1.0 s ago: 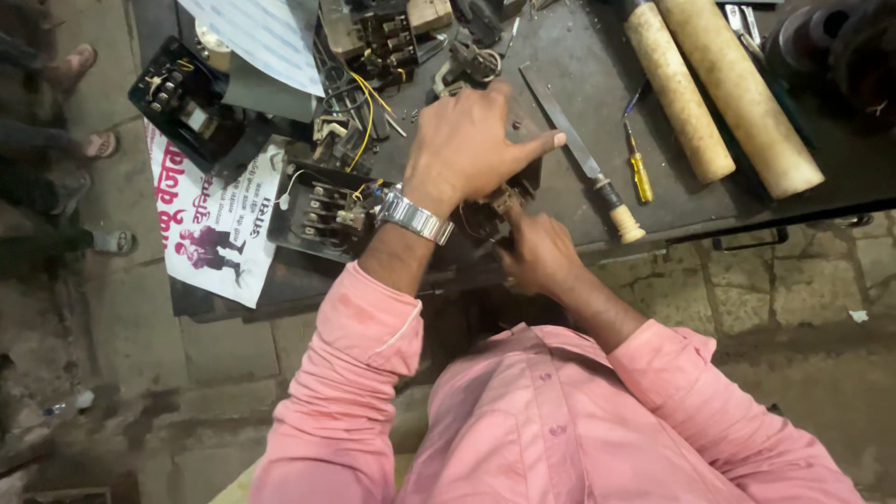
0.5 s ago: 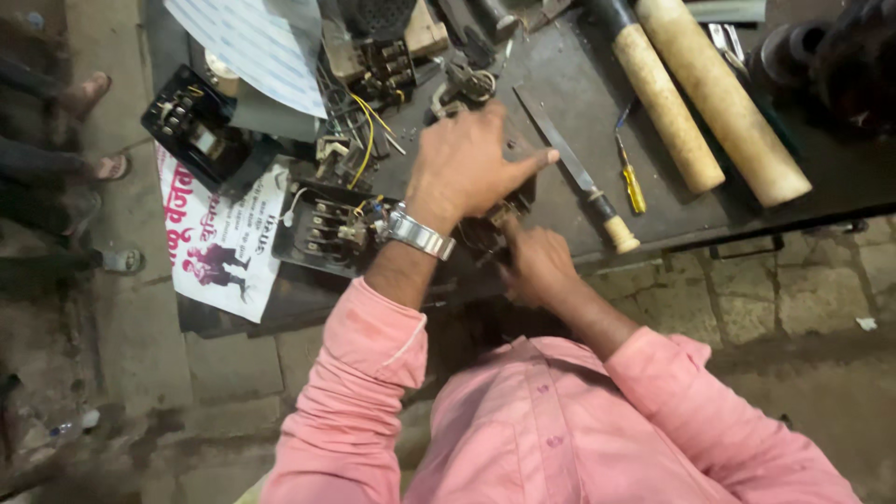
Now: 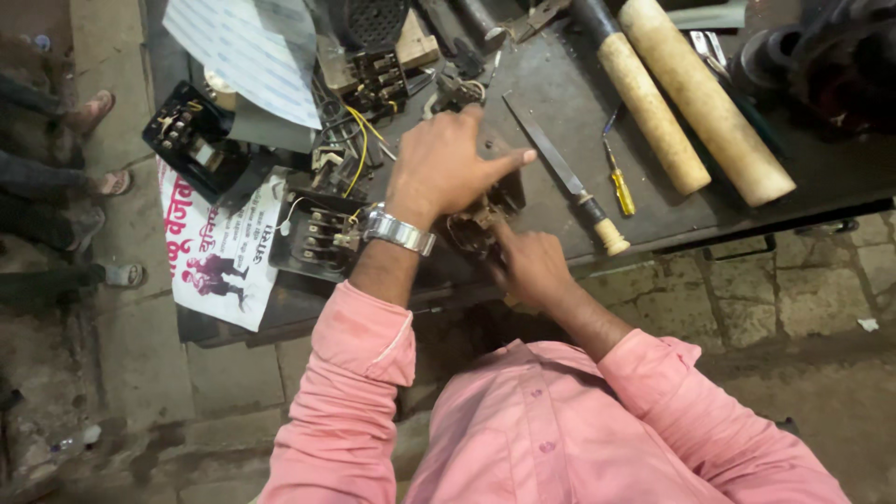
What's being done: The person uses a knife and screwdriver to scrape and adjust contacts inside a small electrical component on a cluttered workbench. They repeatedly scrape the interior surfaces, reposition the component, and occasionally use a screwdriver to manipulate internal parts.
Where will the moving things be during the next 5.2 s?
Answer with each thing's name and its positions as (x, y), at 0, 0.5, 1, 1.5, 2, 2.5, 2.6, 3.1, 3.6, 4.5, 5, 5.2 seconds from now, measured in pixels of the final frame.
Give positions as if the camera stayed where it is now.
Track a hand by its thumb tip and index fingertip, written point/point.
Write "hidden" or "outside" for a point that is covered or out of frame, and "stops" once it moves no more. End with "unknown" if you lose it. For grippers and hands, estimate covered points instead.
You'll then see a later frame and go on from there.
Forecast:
left hand: (531, 154)/(472, 124) (541, 159)/(485, 136) (537, 158)/(486, 132) (539, 159)/(489, 132) (531, 155)/(483, 137) (528, 153)/(476, 125) (529, 152)/(477, 129) (530, 150)/(481, 127) (528, 150)/(478, 121) (529, 152)/(478, 129) stops
right hand: (489, 259)/(491, 213) (498, 238)/(499, 221) (497, 252)/(499, 211) (496, 253)/(499, 207) (487, 258)/(489, 214) (491, 262)/(493, 209) (489, 260)/(494, 218) (489, 259)/(490, 215) (494, 261)/(490, 210) (493, 256)/(492, 211) (489, 261)/(501, 220) (502, 269)/(500, 209)

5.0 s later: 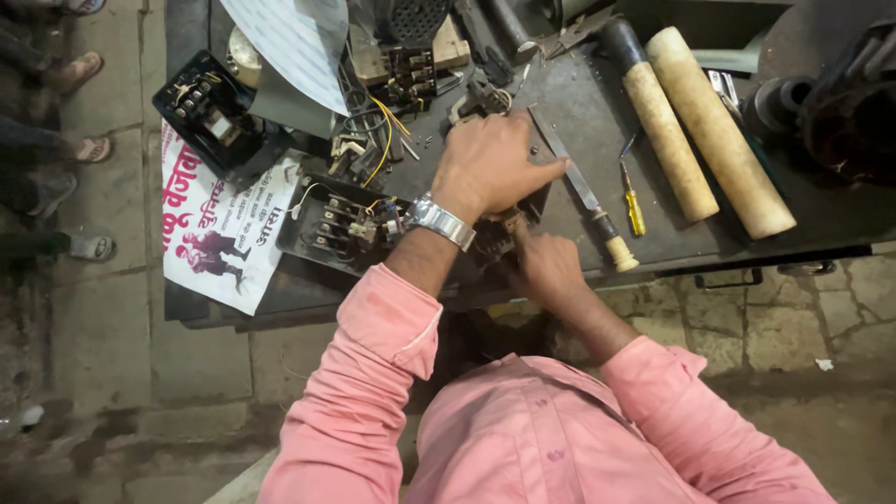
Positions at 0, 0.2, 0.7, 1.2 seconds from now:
left hand: (567, 164)/(514, 133) (564, 165)/(510, 138) (557, 169)/(507, 146) (529, 187)/(487, 143)
right hand: (502, 266)/(519, 228) (513, 276)/(519, 217) (500, 266)/(510, 222) (583, 284)/(568, 247)

